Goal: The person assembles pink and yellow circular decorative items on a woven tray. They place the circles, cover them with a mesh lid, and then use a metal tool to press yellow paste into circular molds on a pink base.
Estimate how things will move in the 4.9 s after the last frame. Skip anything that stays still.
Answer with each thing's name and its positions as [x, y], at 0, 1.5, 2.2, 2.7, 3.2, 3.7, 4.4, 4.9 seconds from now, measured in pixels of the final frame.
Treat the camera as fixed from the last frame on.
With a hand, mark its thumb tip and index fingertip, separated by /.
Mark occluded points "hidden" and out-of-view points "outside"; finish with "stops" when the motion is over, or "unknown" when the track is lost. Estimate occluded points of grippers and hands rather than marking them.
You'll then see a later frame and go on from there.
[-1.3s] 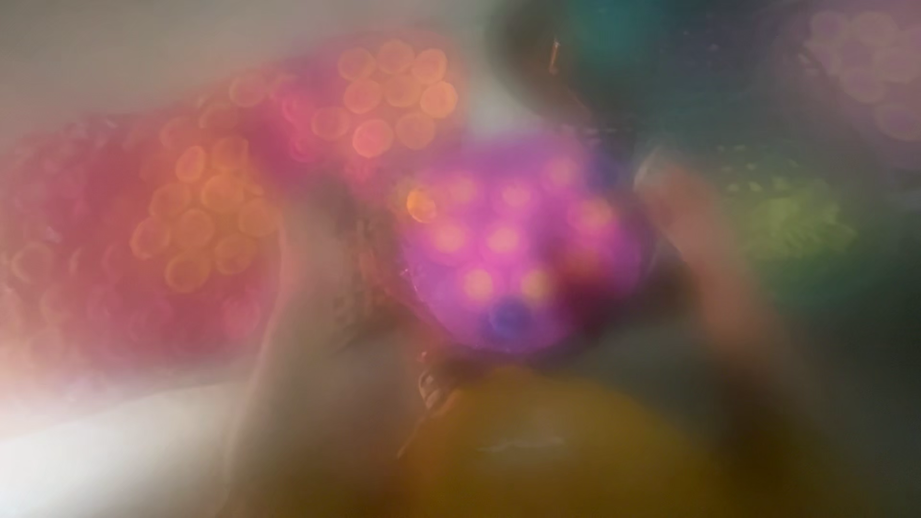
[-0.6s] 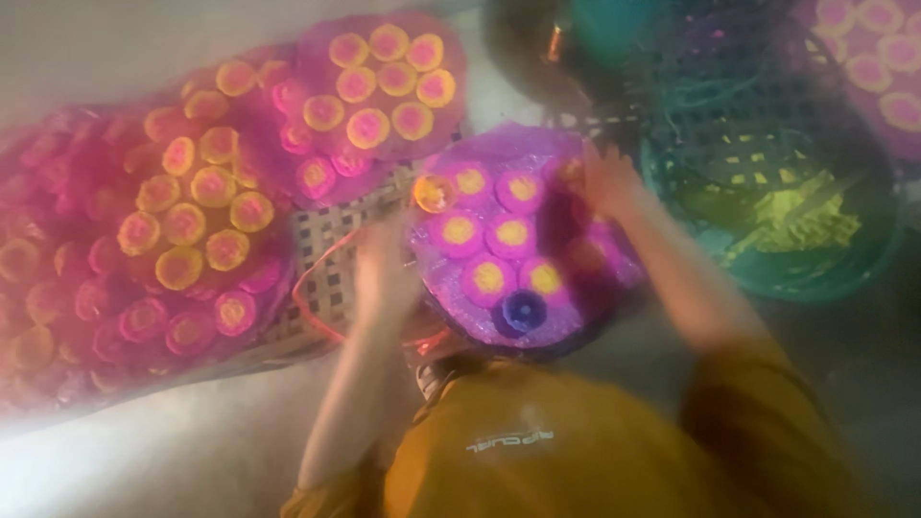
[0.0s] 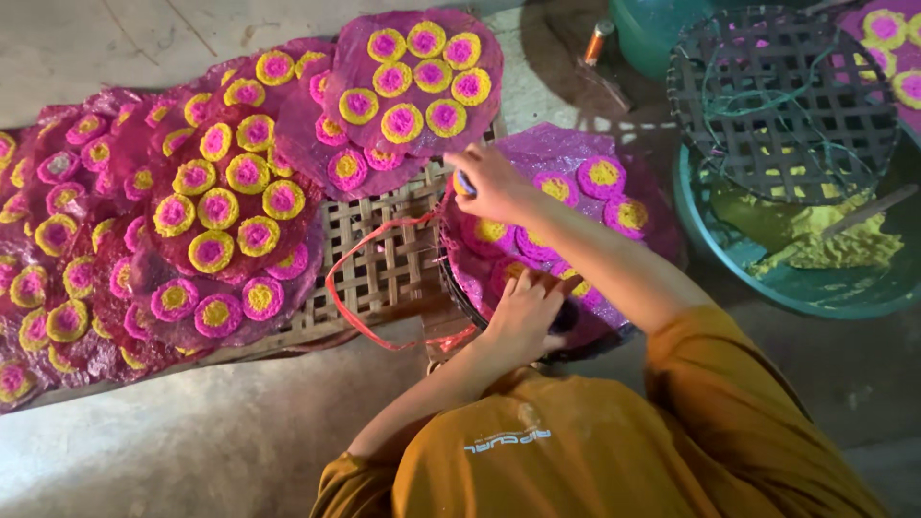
pink plastic sheet of yellow-centred pink rounds: [554, 223] [543, 242] [592, 225] [338, 213] [301, 232] stops
black open-weave round tray: [554, 256] [554, 256] [554, 256] [554, 256] [565, 245] [504, 241] [783, 123] [791, 110]
stack of small plastic cups: [466, 183] [600, 116] stops
left hand: [563, 338]/[573, 273] [462, 207]/[446, 182] [493, 146]/[492, 129] [174, 176]/[159, 166] [399, 242]/[395, 228] [399, 237]/[393, 222] [628, 85]/[627, 70] [402, 280]/[403, 260]
right hand: [457, 207]/[445, 154] [671, 281]/[680, 271] [685, 216]/[687, 219] [440, 217]/[441, 209] [651, 264]/[672, 254] [656, 285]/[668, 265] outside [555, 154]/[569, 149]

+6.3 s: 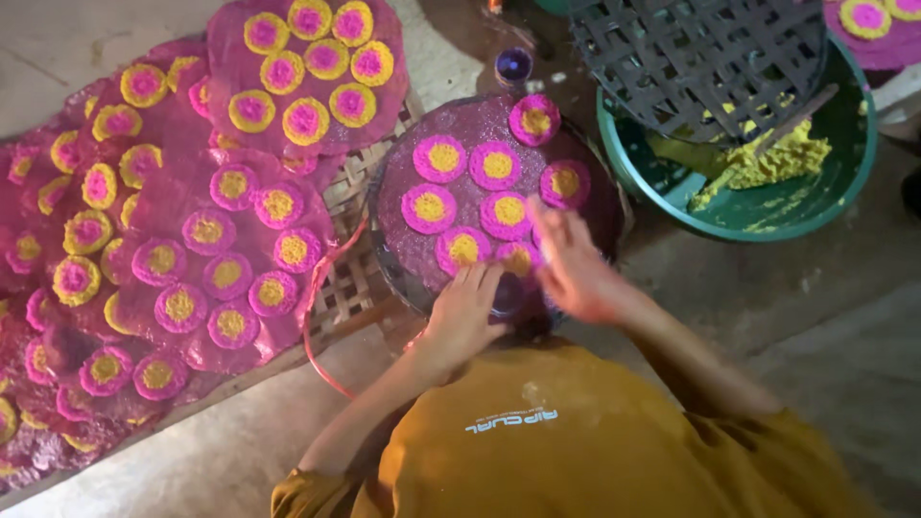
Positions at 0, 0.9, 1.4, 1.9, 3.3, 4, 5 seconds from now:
dark red plastic sheet of yellow-centred pink rounds: [492, 209] [492, 209] [494, 217] [476, 220] [201, 258] [212, 240] [212, 240]
black tightly woven round tray: [497, 223] [497, 223] [497, 223] [497, 223] [488, 226] [439, 176] [662, 66]
left hand: [507, 324]/[500, 263] [377, 257]/[358, 243] [395, 239]/[384, 237] [371, 223]/[371, 202] [325, 264]/[308, 243] [301, 227]/[265, 183] [388, 247]/[355, 197]
right hand: [542, 269]/[537, 202] [483, 95]/[502, 34] [599, 245]/[608, 222] [575, 200]/[582, 198] [563, 256]/[580, 227] [608, 244]/[624, 217] [537, 177]/[522, 126]

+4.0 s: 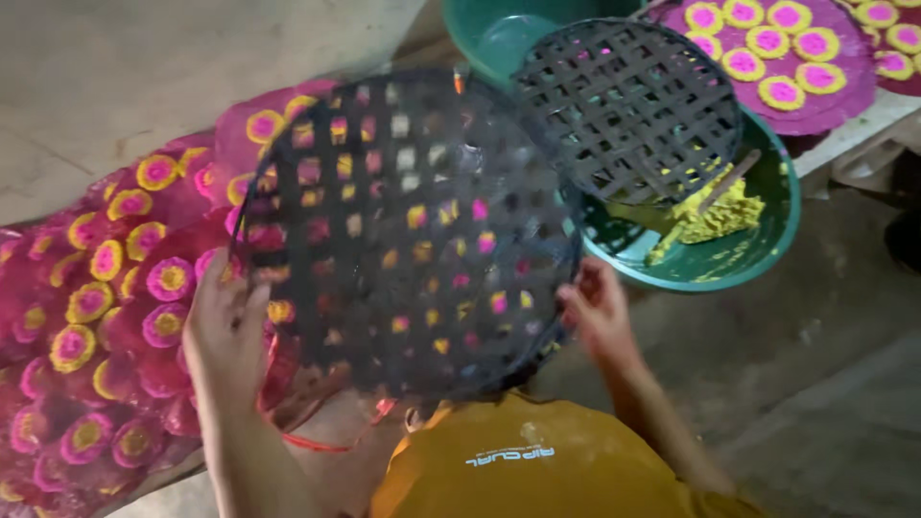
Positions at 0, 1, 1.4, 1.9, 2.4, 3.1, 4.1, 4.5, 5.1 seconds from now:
pale pink plastic sheet of pink-centred yellow rounds: hidden [437, 280] [437, 280] [437, 280] [437, 280] [445, 271] [295, 270] [221, 298] [224, 302]
black tightly woven round tray: [410, 237] [615, 132] stops
black woven tray with green string: hidden [460, 288] [460, 288] [460, 288] [460, 288] [460, 288] [460, 288] [460, 288] [434, 290]
stack of small plastic cups: [482, 135] [482, 135] [482, 135] [482, 135] [466, 142] [456, 129] stops
small blue plastic cup: hidden [358, 295] [346, 298] [412, 262] hidden hidden hidden hidden hidden
left hand: [275, 290]/[243, 251] [366, 305]/[335, 258] [367, 315]/[335, 265] [404, 318]/[342, 253] [310, 360]/[231, 335] [350, 280]/[336, 266] [148, 259]/[156, 245] [105, 329]/[85, 314] [311, 281]/[298, 266]
right hand: [572, 295]/[586, 269] [509, 233]/[491, 188] [478, 368]/[462, 319] [412, 281]/[408, 234] [439, 137]/[462, 95] [520, 262]/[526, 242] [353, 248]/[357, 244] [404, 331]/[406, 317] [534, 313]/[541, 307]

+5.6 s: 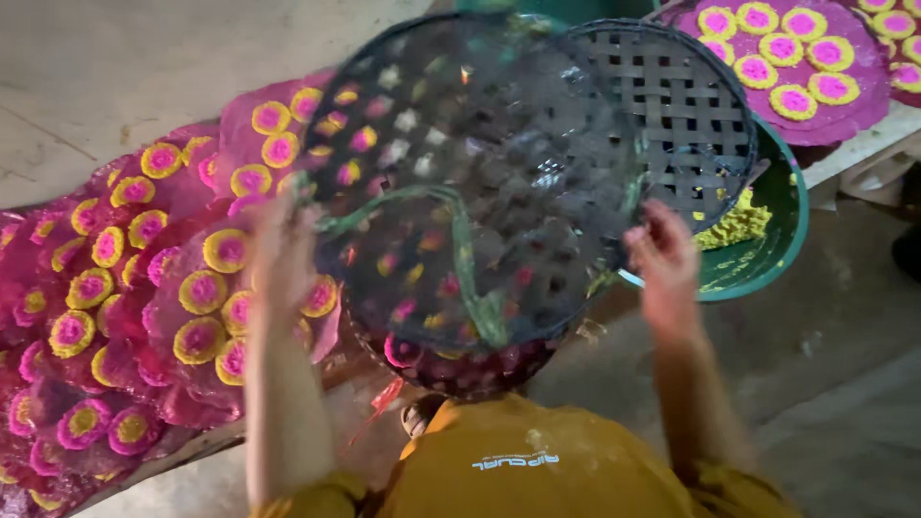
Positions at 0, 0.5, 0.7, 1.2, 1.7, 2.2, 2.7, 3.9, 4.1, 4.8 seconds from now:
black woven tray with green string: [472, 184] [620, 137] stops
stack of small plastic cups: [484, 135] [484, 135] [484, 135] [484, 135] [484, 135] [453, 139] [466, 144] stops
small blue plastic cup: hidden [544, 318] [544, 318] [542, 311] [463, 318] hidden hidden hidden hidden hidden
small pink plastic cup: [403, 350] [403, 350] [403, 350] [406, 337] [452, 311] [434, 133] hidden [466, 136] stops
left hand: [316, 222]/[307, 192] [449, 181]/[449, 155] [416, 283]/[404, 253] [425, 348]/[406, 307] [449, 337]/[439, 271] [353, 365]/[298, 334] [327, 369]/[278, 343] [346, 301]/[341, 276] [347, 289]/[345, 272] [366, 274]/[361, 268]
right hand: [632, 238]/[643, 210] [673, 214]/[677, 199] [480, 259]/[482, 224] [529, 284]/[527, 244] [464, 336]/[459, 285] [437, 157]/[439, 112] [445, 144]/[465, 92] [526, 258]/[528, 253] [536, 263]/[540, 258] [506, 259]/[511, 256]

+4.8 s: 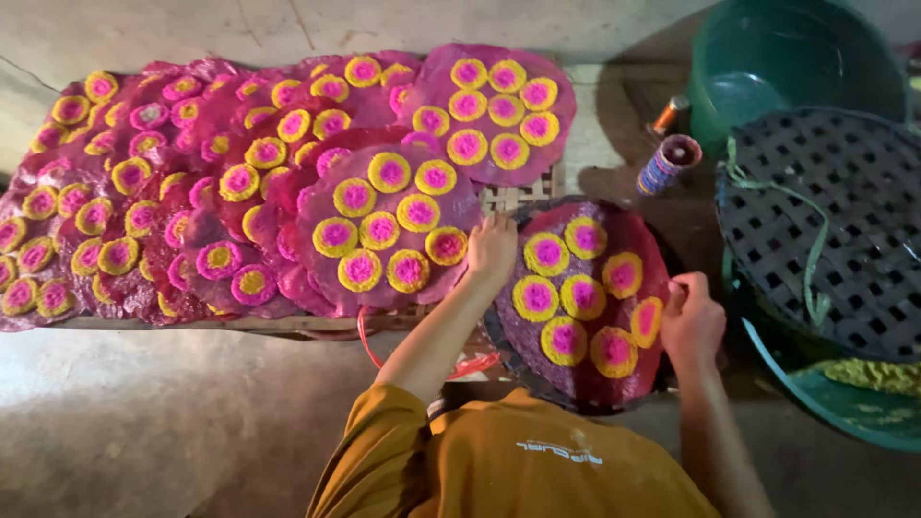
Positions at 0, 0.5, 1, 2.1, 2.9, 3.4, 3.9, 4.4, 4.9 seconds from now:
dark red plastic sheet of pink-centred yellow rounds: [587, 299] [479, 175] [434, 184] hidden hidden hidden hidden [423, 146] [423, 146]
black woven tray with red string: [578, 307] [578, 307] [596, 305] [520, 275] outside outside outside outside outside
left hand: [511, 235]/[509, 227] [366, 150]/[358, 148] [426, 278]/[425, 259] [609, 434]/[590, 388] outside outside outside outside outside
right hand: [673, 281]/[679, 280] [579, 115]/[583, 109] [632, 351]/[662, 336] [750, 482]/[741, 426] outside outside outside outside outside

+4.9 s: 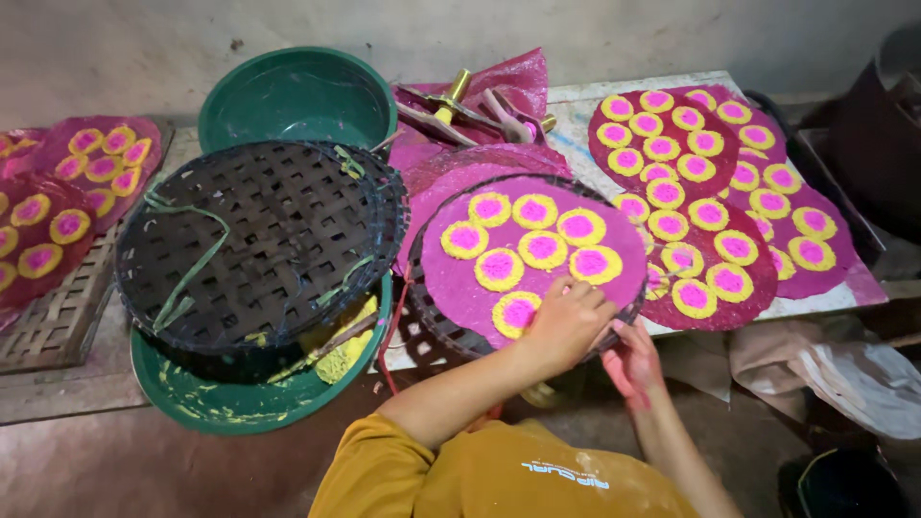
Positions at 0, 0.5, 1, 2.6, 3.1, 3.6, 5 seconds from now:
bright pink plastic sheet of pink-centred yellow rounds: [535, 256] [517, 216] stops
black woven tray with red string: [525, 270] [503, 218] [512, 234] [515, 224] stops
stack of small plastic cups: [176, 210] [176, 210] [176, 210] [176, 210] [207, 191] [22, 175] [426, 360]
small pink plastic cup: [174, 203] [174, 203] [174, 203] [174, 203] [198, 181] outside [445, 261]
left hand: [611, 325]/[610, 308] [406, 289]/[392, 264] [258, 310]/[216, 290] [113, 322]/[129, 309] [211, 207]/[184, 191] [49, 204]/outside [449, 368]/[419, 329]
right hand: [618, 324]/[617, 299] [580, 274]/[579, 255] [578, 283]/[576, 265] [432, 182]/[433, 179] [458, 270]/[465, 254] [416, 237]/[424, 215] [450, 282]/[438, 241]

